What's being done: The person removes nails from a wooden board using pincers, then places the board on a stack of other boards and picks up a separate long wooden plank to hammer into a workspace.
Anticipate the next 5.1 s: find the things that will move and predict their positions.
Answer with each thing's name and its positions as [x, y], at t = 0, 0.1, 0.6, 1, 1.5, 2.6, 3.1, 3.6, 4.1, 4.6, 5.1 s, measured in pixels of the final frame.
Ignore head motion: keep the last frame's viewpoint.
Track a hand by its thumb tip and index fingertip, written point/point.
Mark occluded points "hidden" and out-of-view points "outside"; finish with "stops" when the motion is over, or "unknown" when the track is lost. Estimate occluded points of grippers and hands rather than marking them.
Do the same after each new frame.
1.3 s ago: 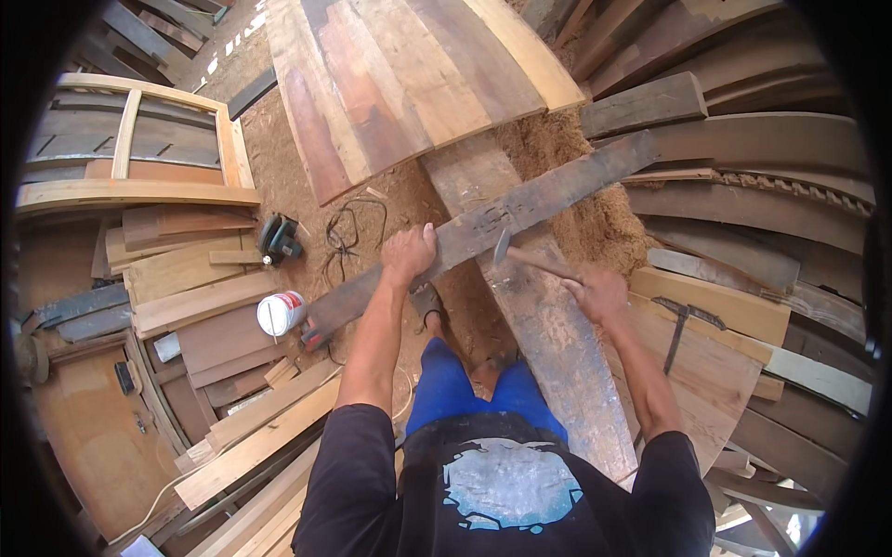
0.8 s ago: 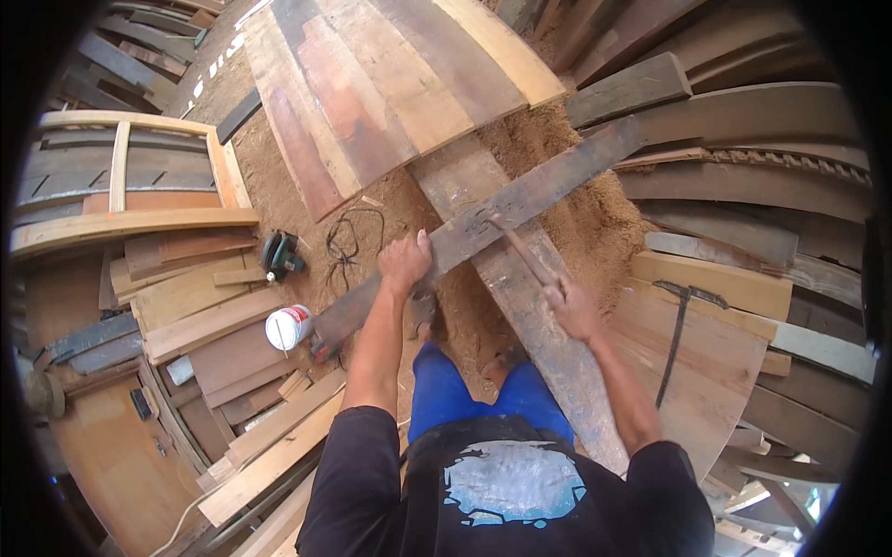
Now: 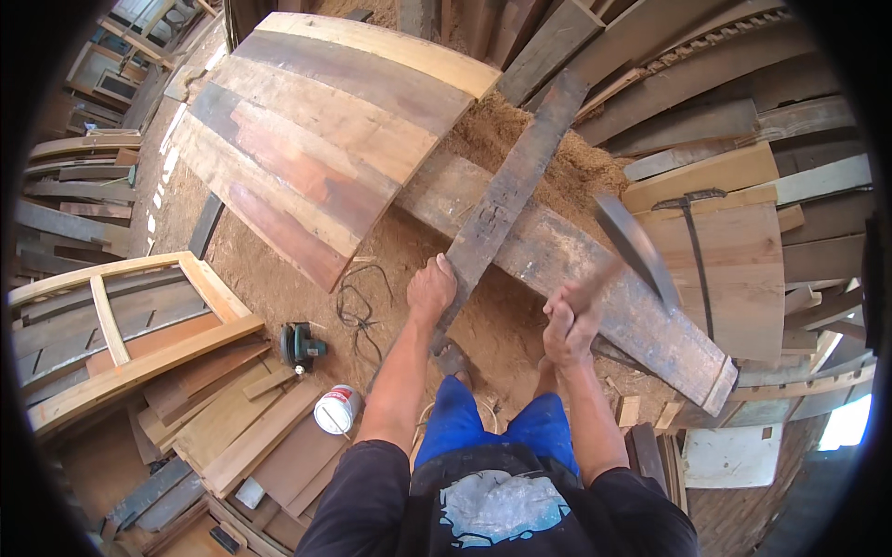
wooden-handled hammer: [608, 272] [548, 271] [533, 255] [551, 273] [533, 254] [560, 194] [538, 202] [558, 209] [519, 211] [585, 187] [528, 249]
right hand: [549, 294]/[557, 289] [545, 294]/[545, 293] [534, 297]/[547, 301] [533, 298]/[544, 298] [533, 295]/[545, 300] [556, 250]/[570, 249] [556, 261]/[573, 260] [561, 271]/[575, 257] [529, 274]/[547, 262] [562, 253]/[570, 248] [545, 291]/[560, 290]

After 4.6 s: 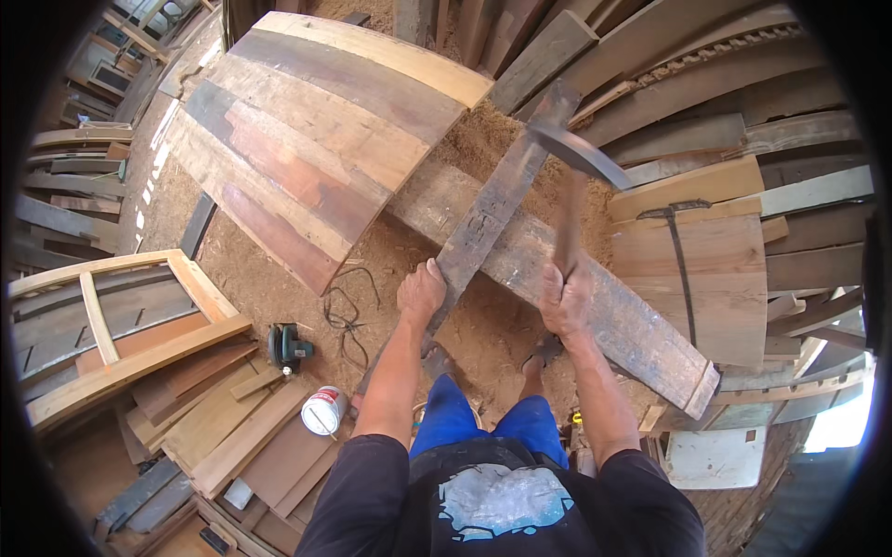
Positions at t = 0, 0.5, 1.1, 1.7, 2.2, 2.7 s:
wooden-handled hammer: [571, 202] [515, 257] [635, 333] [645, 331] hidden hidden
long dark weathered plank: [482, 223] [487, 221] [502, 199] [485, 226] stops
left hand: [432, 263]/[428, 274] [434, 266]/[429, 274] [429, 275]/[413, 279] [373, 300]/[348, 304] [303, 271]/[307, 289] [291, 265]/[297, 271]
right hand: [548, 263]/[556, 258] [530, 297]/[545, 296] [627, 365]/[628, 374] [606, 228]/[608, 227] [492, 107]/[494, 116] [492, 108]/[491, 108]

